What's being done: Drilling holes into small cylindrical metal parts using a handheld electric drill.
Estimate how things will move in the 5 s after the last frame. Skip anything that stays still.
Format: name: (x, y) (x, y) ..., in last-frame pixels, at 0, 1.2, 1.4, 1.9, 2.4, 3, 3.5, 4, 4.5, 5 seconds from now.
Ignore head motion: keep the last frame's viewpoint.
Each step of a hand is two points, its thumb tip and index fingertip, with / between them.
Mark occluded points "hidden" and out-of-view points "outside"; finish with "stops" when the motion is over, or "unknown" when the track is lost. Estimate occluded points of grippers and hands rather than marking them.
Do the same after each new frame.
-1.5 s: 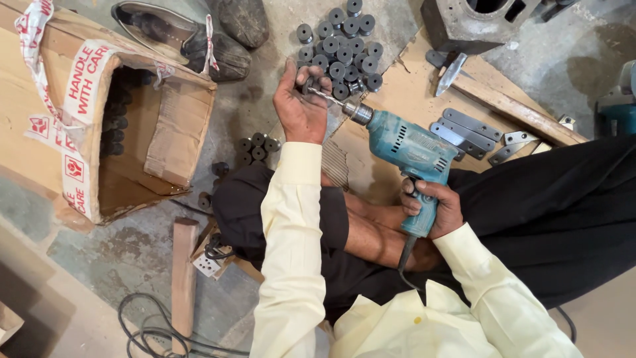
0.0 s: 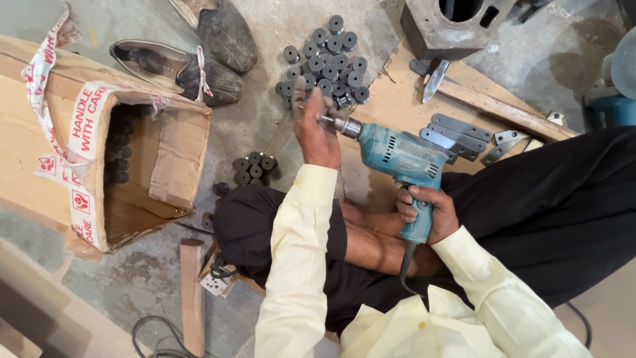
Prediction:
teal electric drill: (399, 157) (399, 158) (399, 158) (400, 158) (397, 159) (413, 149) (416, 149) (418, 152) (410, 152) (403, 167)
small cylindrical metal part: (328, 120) (330, 120) (332, 123) (333, 121) (287, 102) (320, 106) stops
left hand: (314, 92)/(301, 77) (323, 95)/(307, 76) (327, 95)/(311, 75) (328, 94)/(314, 73) (279, 82)/(271, 66) (323, 109)/(320, 96) (296, 134)/(276, 110) (129, 142)/(120, 150) (135, 140)/(114, 144) (194, 155)/(190, 127)
right hand: (418, 190)/(401, 185) (417, 190)/(401, 185) (417, 190)/(401, 186) (418, 191)/(402, 184) (417, 192)/(400, 186) (431, 189)/(417, 187) (437, 190)/(421, 185) (439, 194)/(428, 191) (430, 188)/(416, 188) (424, 205)/(409, 198)

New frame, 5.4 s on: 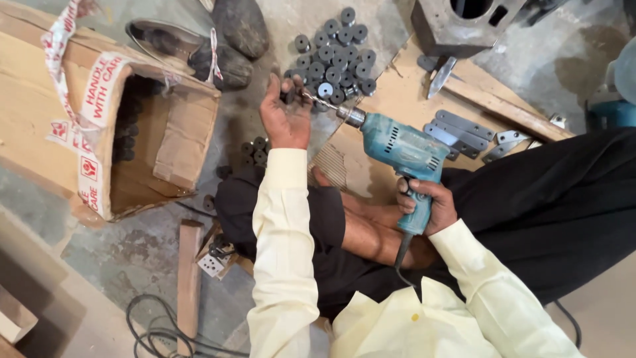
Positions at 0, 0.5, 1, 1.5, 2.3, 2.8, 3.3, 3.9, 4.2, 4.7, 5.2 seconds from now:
teal electric drill: (402, 148) (398, 146) (398, 146) (400, 146) (400, 145) (401, 142) (403, 143) (405, 145) (402, 146) (397, 146) (427, 132)
small cylindrical metal part: (292, 93) (298, 99) (307, 101) (327, 110) (337, 111) (334, 107) (331, 107) (333, 109) (340, 110) (314, 107) (338, 88)
left hand: (270, 77)/(277, 83) (282, 73)/(284, 70) (301, 76)/(297, 74) (314, 81)/(305, 67) (330, 85)/(322, 69) (326, 80)/(314, 62) (319, 79)/(311, 62) (320, 81)/(309, 62) (334, 84)/(327, 67) (300, 83)/(299, 88) (340, 87)/(336, 64)
right hand: (418, 183)/(403, 174) (413, 182)/(397, 173) (414, 180)/(399, 173) (417, 179)/(401, 173) (416, 176)/(404, 175) (418, 176)/(403, 173) (419, 176)/(403, 173) (421, 178)/(406, 174) (419, 178)/(403, 173) (418, 178)/(401, 172) (445, 176)/(431, 175)

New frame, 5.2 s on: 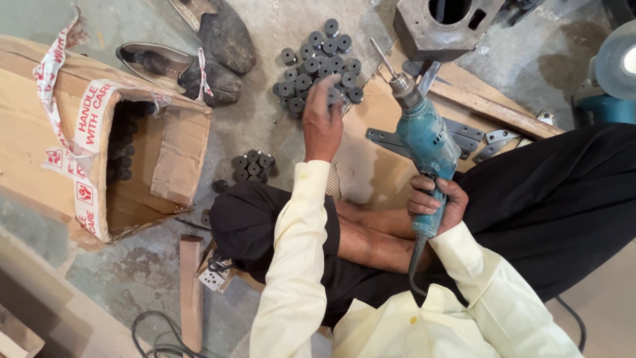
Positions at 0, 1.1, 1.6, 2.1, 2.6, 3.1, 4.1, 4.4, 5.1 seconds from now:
teal electric drill: (426, 137) (429, 145) (421, 145) (417, 150) (407, 159) (401, 164) stops
small cylindrical metal part: hidden hidden hidden (133, 152) (272, 120) (294, 119) (295, 121) (295, 123) (295, 128)
left hand: (337, 97)/(333, 74) (139, 132)/(127, 134) (160, 132)/(142, 133) (140, 140)/(126, 136) (257, 108)/(257, 92) (267, 95)/(278, 114) (288, 95)/(283, 92) (288, 95)/(283, 93) (287, 96)/(285, 100)
right hand: (446, 181)/(432, 180) (450, 187)/(444, 192) (443, 189)/(430, 185) (439, 190)/(422, 187) (425, 197)/(409, 189) (417, 199)/(401, 190) stops

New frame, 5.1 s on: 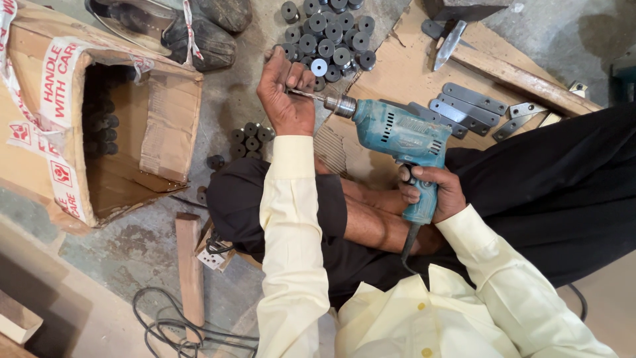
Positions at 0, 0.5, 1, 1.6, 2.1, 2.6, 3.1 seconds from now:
small cylindrical metal part: (286, 89) (288, 90) (291, 90) (326, 97) (318, 93) (330, 99) (333, 96)
left hand: (276, 52)/(274, 56) (276, 51)/(271, 55) (281, 55)/(270, 60) (312, 60)/(299, 66) (305, 57)/(294, 62) (312, 58)/(304, 68) (325, 59)/(315, 65)

